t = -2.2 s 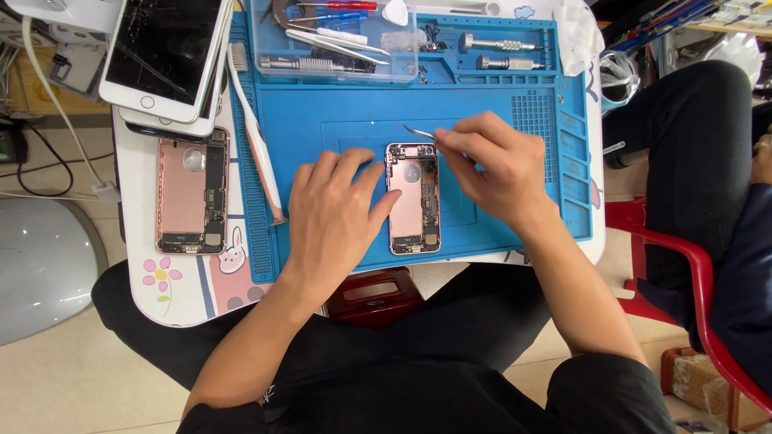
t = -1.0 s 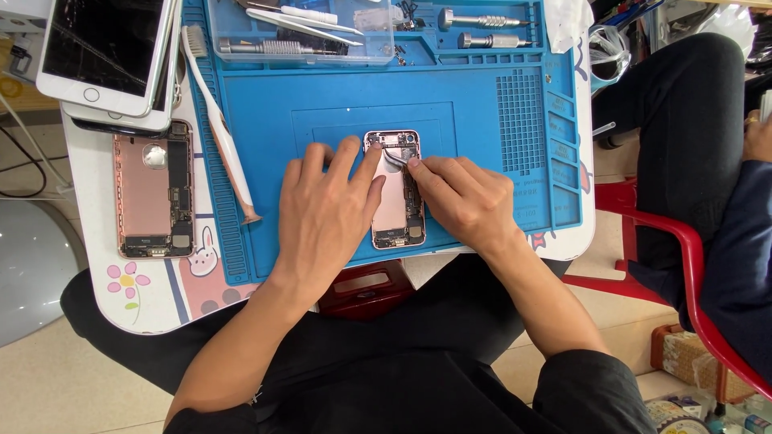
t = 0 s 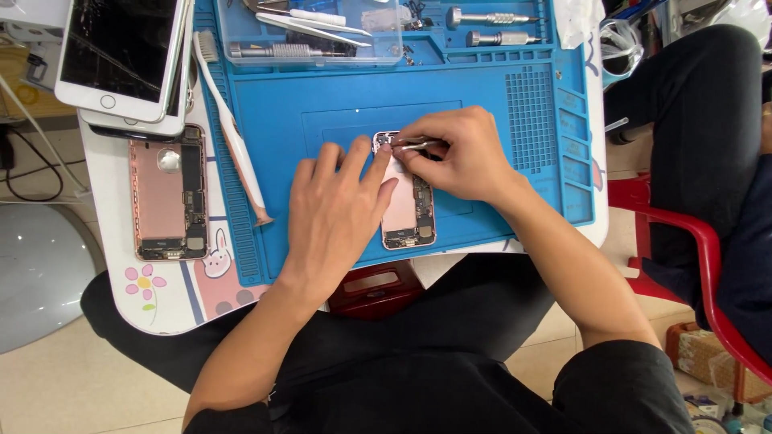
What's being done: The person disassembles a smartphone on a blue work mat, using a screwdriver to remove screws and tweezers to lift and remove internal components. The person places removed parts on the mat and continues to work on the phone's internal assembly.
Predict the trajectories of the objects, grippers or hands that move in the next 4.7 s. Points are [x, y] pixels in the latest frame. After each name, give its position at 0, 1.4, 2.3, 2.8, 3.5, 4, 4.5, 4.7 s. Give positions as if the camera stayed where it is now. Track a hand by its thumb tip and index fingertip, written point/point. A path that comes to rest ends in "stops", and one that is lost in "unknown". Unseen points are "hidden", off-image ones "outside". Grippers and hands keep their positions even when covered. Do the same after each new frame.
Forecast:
curved metal tweezers: [422, 145] [424, 140] [443, 123] [476, 118] [476, 103] stops
silver precision screwdriver: [502, 39] [502, 39] [502, 39] [502, 39] [497, 39] [466, 68] [408, 101] [433, 92]
left hand: [392, 181]/[383, 158] [391, 180]/[381, 163] [392, 181]/[382, 159] [391, 180]/[381, 159] [393, 182]/[382, 161] [393, 182]/[381, 160] [391, 180]/[381, 161] [382, 163]/[368, 152]
right hand: [403, 146]/[394, 143] [409, 147]/[398, 134] [425, 136]/[425, 102] [492, 102]/[466, 99] [500, 58]/[495, 21] [449, 73]/[451, 59] [411, 91]/[407, 91] [446, 79]/[436, 80]

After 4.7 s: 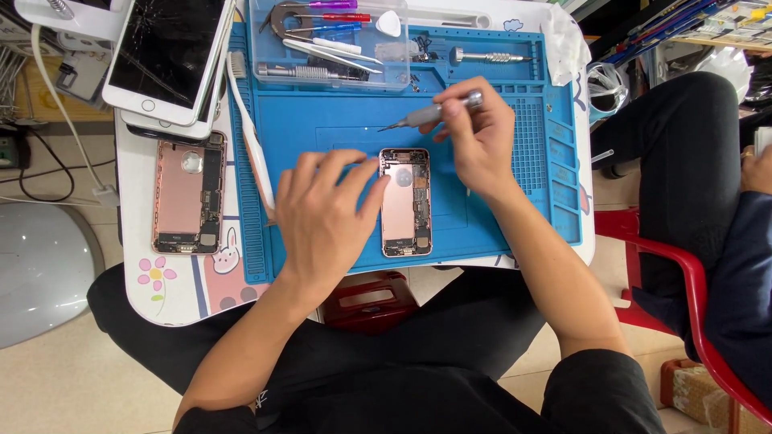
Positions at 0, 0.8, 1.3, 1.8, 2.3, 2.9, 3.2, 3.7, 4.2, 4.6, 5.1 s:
silver precision screwdriver: [434, 112] [414, 116] [438, 133] [438, 134] [481, 161] [473, 167] [471, 165] [470, 164] [478, 133] [447, 129] [439, 138]
tiny silver screw: [364, 129] [366, 127] [381, 170] [382, 169] [390, 190] [397, 196] [398, 194] [399, 193] hidden hidden hidden
left hand: [386, 174]/[374, 163] [369, 163]/[365, 165] [379, 168]/[372, 161] [377, 168]/[376, 175] [392, 187]/[386, 194] [400, 191]/[391, 196] [398, 190]/[391, 196] [398, 190]/[392, 194] [394, 185]/[385, 156] [385, 187]/[394, 164] [385, 188]/[394, 168]
right hand: [447, 102]/[437, 104] [420, 110]/[417, 109] [454, 114]/[438, 126] [444, 137]/[436, 127] [476, 167]/[466, 156] [460, 177]/[452, 167] [455, 176]/[448, 165] [453, 175]/[447, 164] [456, 137]/[452, 129] [423, 133]/[421, 134] [415, 145]/[413, 142]

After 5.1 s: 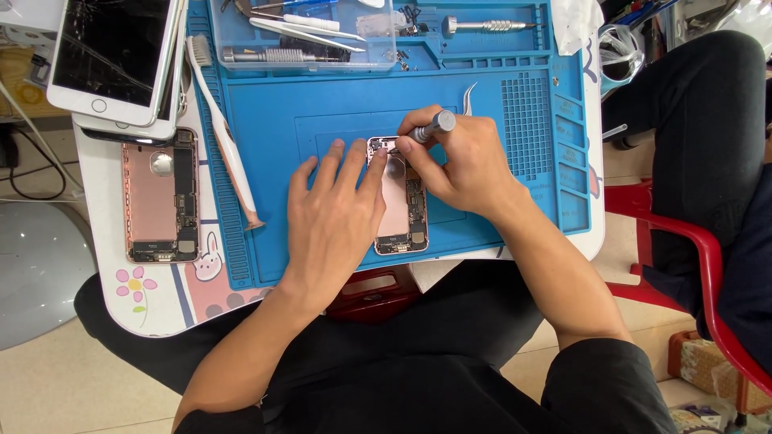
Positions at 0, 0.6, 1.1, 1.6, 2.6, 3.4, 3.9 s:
silver precision screwdriver: [427, 130] [423, 133] [425, 129] [425, 127] [453, 108] [442, 122] [434, 141]
left hand: [374, 183]/[383, 161] [373, 185]/[382, 161] [373, 184]/[381, 160] [372, 184]/[382, 160] [373, 181]/[380, 154] [368, 177]/[376, 173] [375, 180]/[374, 174]
right hand: [403, 136]/[400, 132] [398, 140]/[396, 136] [401, 136]/[398, 134] [400, 135]/[397, 134] [431, 110]/[428, 108] [434, 122]/[421, 123] [421, 144]/[414, 140]

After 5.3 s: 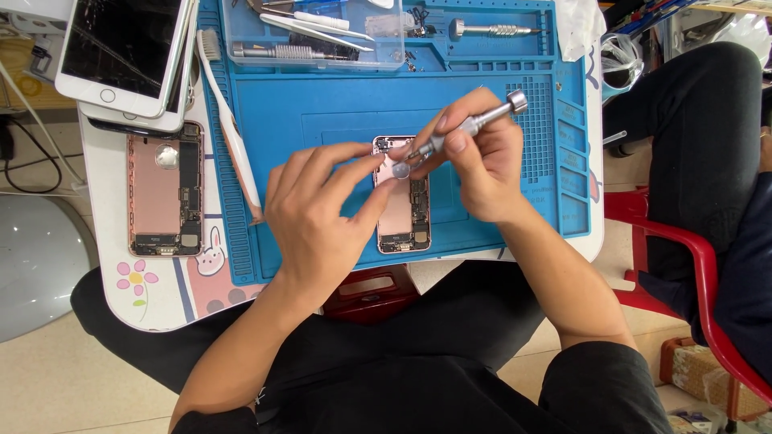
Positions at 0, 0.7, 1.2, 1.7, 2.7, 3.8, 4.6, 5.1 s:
silver precision screwdriver: [461, 130] [483, 103] [506, 92] [517, 79] [521, 68] [432, 152] [434, 143] [420, 151]
left hand: [383, 175]/[383, 165] [392, 173]/[385, 181] [369, 146]/[368, 166] [378, 154]/[372, 162] [385, 150]/[385, 145] [384, 157]/[381, 127] [381, 180]/[368, 156] [383, 183]/[368, 157]
right hand: [451, 131]/[441, 128] [469, 104]/[458, 99] [496, 92]/[483, 87] [512, 77]/[496, 72] [518, 65]/[503, 59] [397, 161]/[413, 159] [402, 145]/[413, 144] [397, 151]/[405, 156]

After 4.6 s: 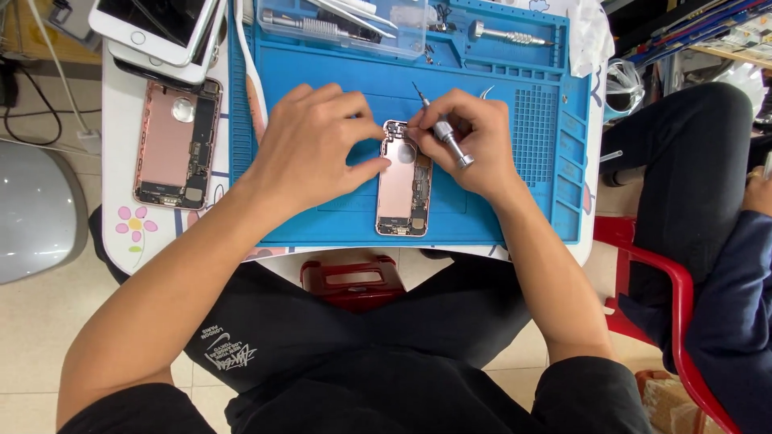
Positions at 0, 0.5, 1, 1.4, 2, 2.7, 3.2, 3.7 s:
silver precision screwdriver: [444, 130] [429, 137] [428, 139] [427, 141] [430, 135] [447, 126] [466, 102] [446, 114]
left hand: [388, 161]/[379, 136] [389, 165]/[378, 138] [388, 157]/[384, 136] [389, 150]/[377, 140] [390, 143]/[373, 143] [378, 134]/[368, 149] [387, 138]/[372, 146] [387, 137]/[371, 144]
right hand: [413, 129]/[424, 129] [407, 135]/[414, 139] [404, 130]/[410, 141] [404, 129]/[411, 142] [403, 136]/[410, 135] [422, 122]/[426, 122] [438, 104]/[431, 111] [419, 115]/[422, 122]

